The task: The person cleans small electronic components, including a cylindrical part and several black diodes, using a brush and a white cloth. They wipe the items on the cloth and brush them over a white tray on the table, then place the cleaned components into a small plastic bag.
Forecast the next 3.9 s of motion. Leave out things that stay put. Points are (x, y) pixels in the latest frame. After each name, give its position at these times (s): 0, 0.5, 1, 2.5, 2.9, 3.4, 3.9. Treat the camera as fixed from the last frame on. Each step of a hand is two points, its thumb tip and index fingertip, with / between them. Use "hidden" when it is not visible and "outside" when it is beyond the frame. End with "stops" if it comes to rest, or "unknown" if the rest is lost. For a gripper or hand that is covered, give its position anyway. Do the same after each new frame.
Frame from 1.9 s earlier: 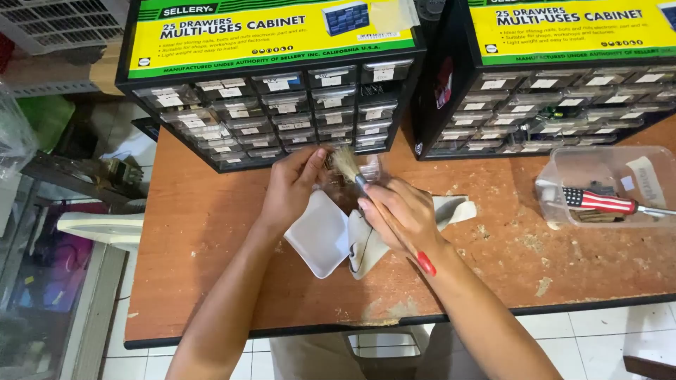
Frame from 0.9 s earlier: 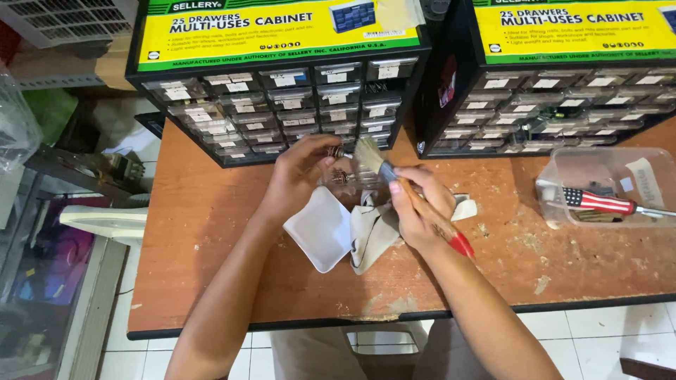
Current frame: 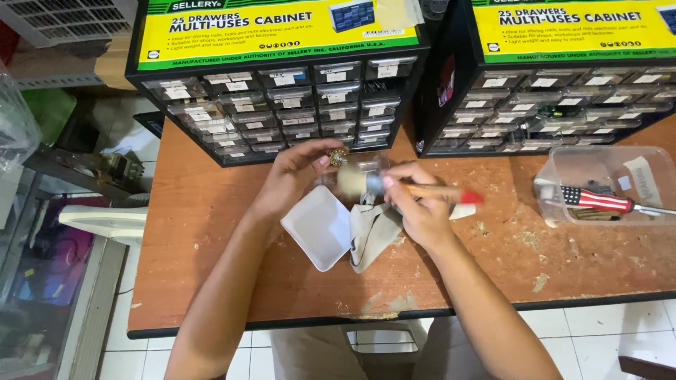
wooden paintbrush with red tip: (410, 189) (416, 190) (418, 189) (416, 182) (441, 191) (426, 176) (412, 170)
small cylindrical metal component: (337, 157) (335, 159) (339, 159) (337, 160) (334, 160) (337, 165) (343, 171)
left hand: (328, 161)/(340, 143) (326, 160)/(344, 147) (334, 164)/(345, 139) (342, 175)/(341, 146) (342, 175)/(339, 146) (345, 177)/(347, 156) (342, 177)/(351, 163)
right hand: (385, 178)/(381, 179) (395, 177)/(390, 172) (390, 176)/(386, 178) (396, 165)/(388, 162) (425, 165)/(408, 172) (407, 162)/(419, 181) (402, 171)/(411, 167)

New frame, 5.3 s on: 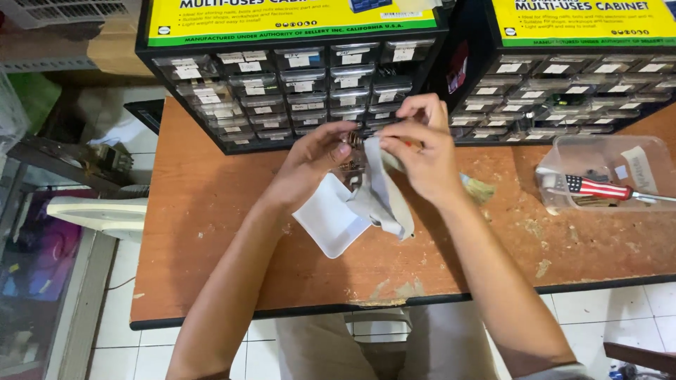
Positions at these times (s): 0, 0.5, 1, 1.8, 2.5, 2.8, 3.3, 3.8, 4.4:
small cylindrical metal component: (352, 138) (357, 146) (356, 151) (351, 154) (353, 156) (360, 146) (350, 144) (357, 145) (362, 149)
left hand: (351, 151)/(356, 128) (357, 160)/(360, 132) (352, 153)/(357, 140) (349, 148)/(354, 144) (351, 147)/(356, 146) (363, 159)/(363, 132) (345, 142)/(350, 137) (361, 155)/(360, 135) (365, 155)/(369, 135)
right hand: (378, 139)/(378, 133) (378, 149)/(371, 144) (370, 149)/(367, 142) (363, 161)/(362, 142) (368, 160)/(364, 147) (381, 144)/(379, 131) (365, 148)/(361, 133) (370, 156)/(367, 137) (375, 146)/(371, 134)

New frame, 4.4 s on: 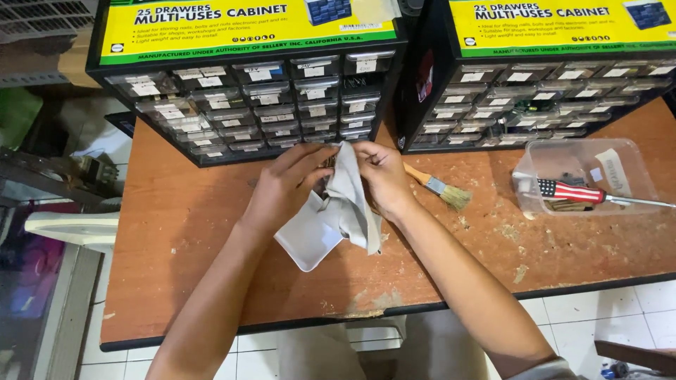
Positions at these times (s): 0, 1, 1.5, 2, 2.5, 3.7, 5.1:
right hand: (346, 157)/(343, 145) (348, 162)/(343, 151) (343, 164)/(342, 144) (345, 158)/(340, 149) (340, 171)/(338, 150) (343, 160)/(349, 148) (337, 163)/(341, 151)

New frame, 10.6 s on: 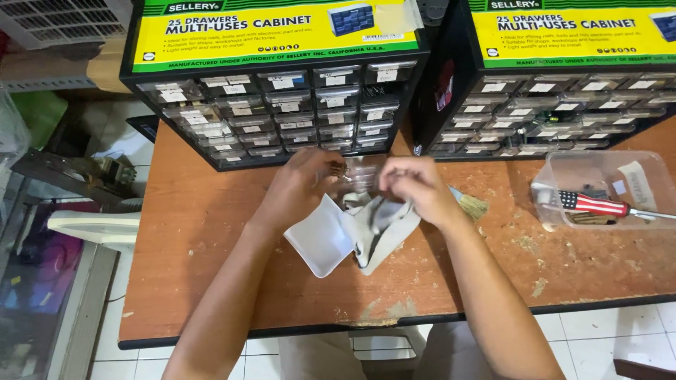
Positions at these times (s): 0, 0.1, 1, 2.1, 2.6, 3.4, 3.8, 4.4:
clear plastic drawer with brown components: (356, 176) (356, 176) (348, 172) (371, 202) (372, 200) (381, 151) (381, 132) (382, 117)
left hand: (336, 178)/(343, 158) (334, 180)/(341, 160) (337, 195)/(329, 155) (397, 225)/(362, 192) (383, 236)/(364, 187) (349, 202)/(340, 193) (343, 194)/(329, 197) (349, 191)/(341, 177)
right hand: (387, 192)/(381, 194) (370, 184)/(369, 174) (364, 189)/(362, 150) (387, 211)/(386, 183) (384, 224)/(390, 183) (414, 172)/(407, 137) (418, 146)/(410, 117) (408, 140)/(405, 121)

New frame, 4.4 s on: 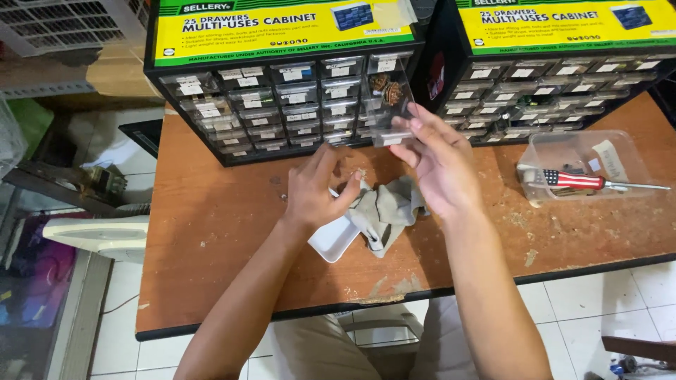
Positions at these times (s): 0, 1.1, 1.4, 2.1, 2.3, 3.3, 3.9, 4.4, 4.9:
clear plastic drawer with blue capacitors: (440, 136) (440, 136) (440, 138) (442, 147) (444, 151) (459, 165) (421, 188) (393, 182) (393, 179)
left hand: (361, 172)/(353, 159) (340, 153)/(334, 148) (339, 152)/(332, 146) (340, 154)/(332, 149) (343, 155)/(335, 150) (344, 154)/(336, 150) (404, 233)/(404, 165) (405, 223)/(391, 153) (398, 218)/(383, 156)
right hand: (413, 122)/(408, 107) (444, 161)/(446, 140) (436, 155)/(441, 139) (424, 164)/(458, 144) (425, 173)/(459, 147) (450, 172)/(484, 155) (462, 193)/(454, 156) (424, 166)/(411, 140) (402, 157)/(416, 142)

